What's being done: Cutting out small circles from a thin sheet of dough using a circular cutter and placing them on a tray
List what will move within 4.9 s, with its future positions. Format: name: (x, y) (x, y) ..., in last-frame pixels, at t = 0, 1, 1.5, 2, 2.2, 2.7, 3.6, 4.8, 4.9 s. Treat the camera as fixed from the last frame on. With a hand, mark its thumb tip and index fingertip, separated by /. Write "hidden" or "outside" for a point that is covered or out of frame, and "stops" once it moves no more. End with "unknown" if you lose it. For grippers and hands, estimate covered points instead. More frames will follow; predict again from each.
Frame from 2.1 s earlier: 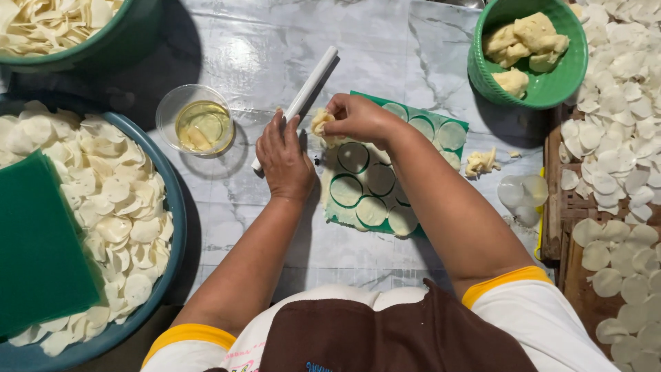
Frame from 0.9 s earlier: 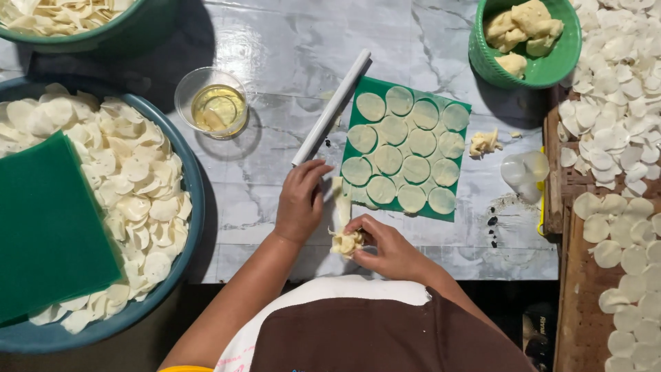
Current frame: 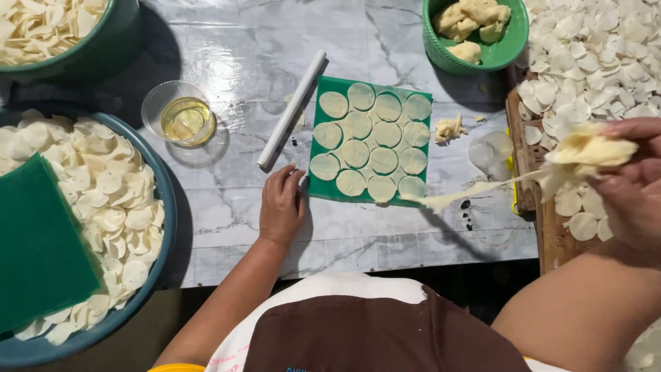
wad of dough trimmings with long strip: (589, 153) (445, 125) (444, 121) (444, 121) (444, 119) (448, 123) hidden hidden hidden
left hand: (295, 191)/(302, 172) (305, 179)/(305, 161) (306, 155)/(304, 143) (310, 153)/(303, 138) (310, 151)/(302, 136) (311, 153)/(301, 138) stops
right hand: (593, 174)/(619, 133) (448, 125)/(455, 115) (454, 119)/(457, 115) (458, 115)/(457, 110) (457, 120)/(452, 118) (452, 124)/(453, 115) (406, 86)/(407, 78) (413, 93)/(413, 87) (414, 95)/(413, 89)

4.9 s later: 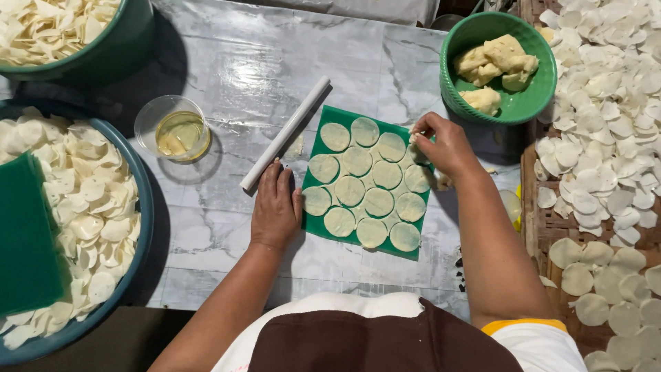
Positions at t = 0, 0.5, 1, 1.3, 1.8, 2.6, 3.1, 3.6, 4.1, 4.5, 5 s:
small clump of dough scraps: (415, 137) (416, 148) (417, 158) (418, 164) (411, 168) (406, 163) (407, 180) (411, 185) (385, 213) (409, 213) hidden
right hand: (415, 138)/(415, 132) (414, 154)/(411, 142) (409, 186)/(409, 178) (414, 172)/(416, 154) (408, 176)/(410, 165) (407, 170)/(410, 159) (401, 183)/(403, 173) (405, 189)/(409, 170) (385, 221)/(383, 210) (409, 228)/(406, 213) (458, 170)/(459, 170)

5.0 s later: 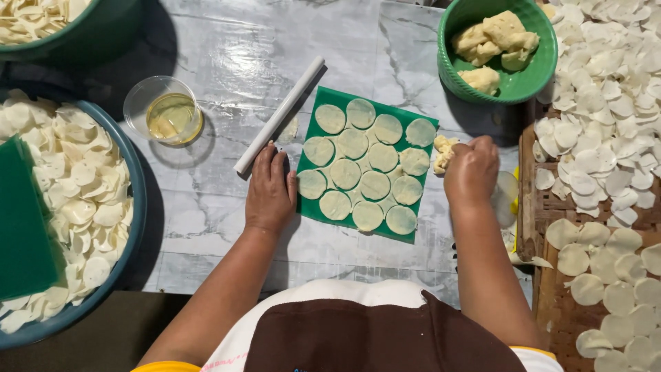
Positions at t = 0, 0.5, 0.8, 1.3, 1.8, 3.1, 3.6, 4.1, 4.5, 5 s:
right hand: (453, 154)/(454, 154) (455, 158)/(451, 134) (403, 178)/(405, 168) (415, 191)/(406, 180) (391, 208)/(393, 202) (476, 152)/(478, 140) (378, 140)/(377, 136) (382, 143)/(382, 132) (378, 147)/(378, 135) (388, 132)/(394, 124)

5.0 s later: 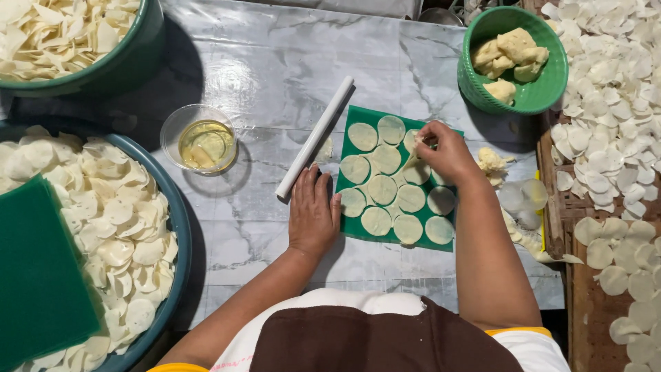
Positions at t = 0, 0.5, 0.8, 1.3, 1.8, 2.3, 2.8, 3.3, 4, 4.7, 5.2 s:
small clump of dough scraps: (416, 143) (412, 162) (410, 167) (407, 175) (413, 189) (392, 142) (391, 120) (377, 156) (380, 157) (385, 168) (386, 133)
right hand: (416, 148)/(419, 139) (408, 165)/(407, 154) (401, 178)/(405, 171) (408, 181)/(407, 170) (420, 189)/(413, 174) (387, 144)/(394, 140) (391, 120)/(391, 124) (375, 160)/(377, 151) (381, 159)/(383, 146) (375, 171)/(385, 169) (385, 135)/(383, 136)

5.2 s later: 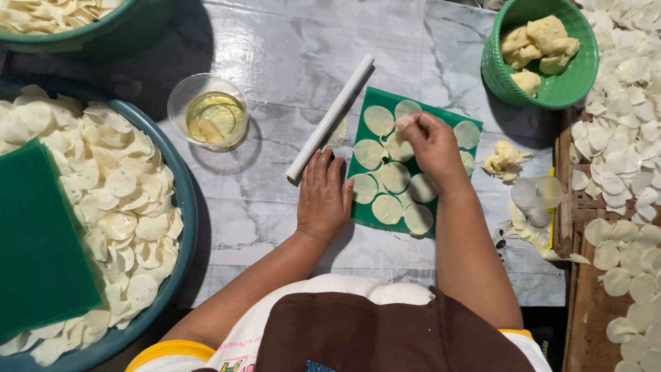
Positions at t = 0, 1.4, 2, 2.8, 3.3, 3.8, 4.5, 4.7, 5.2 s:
small clump of dough scraps: (404, 123) (381, 176) (487, 162) (526, 150) (522, 148) (525, 151) hidden hidden hidden
right hand: (402, 124)/(400, 126) (377, 183)/(379, 172) (491, 173)/(489, 146) (540, 151)/(534, 147) (525, 153)/(531, 144) (538, 159)/(541, 142) (527, 172)/(530, 172) (542, 165)/(549, 161) (458, 195)/(456, 178)

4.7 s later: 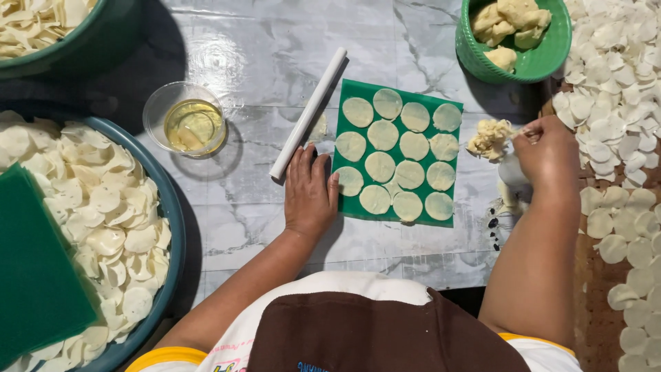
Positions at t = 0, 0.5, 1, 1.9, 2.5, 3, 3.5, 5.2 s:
green plastic sheet with dough circles: (398, 153) (398, 153) (398, 153) (398, 153) (398, 153) (398, 153) (398, 153) (464, 212)
left hand: (335, 174)/(326, 155) (336, 174)/(325, 156) (337, 175)/(325, 157) (336, 176)/(325, 158) (337, 177)/(327, 158) (336, 177)/(327, 156) (361, 218)/(370, 215) unknown
right hand: (520, 138)/(527, 133) (439, 177)/(435, 161) (391, 196)/(402, 191) (462, 150)/(476, 133) (486, 142)/(521, 101) (481, 193)/(494, 174) (430, 238)/(421, 225) (489, 298)/(484, 275)

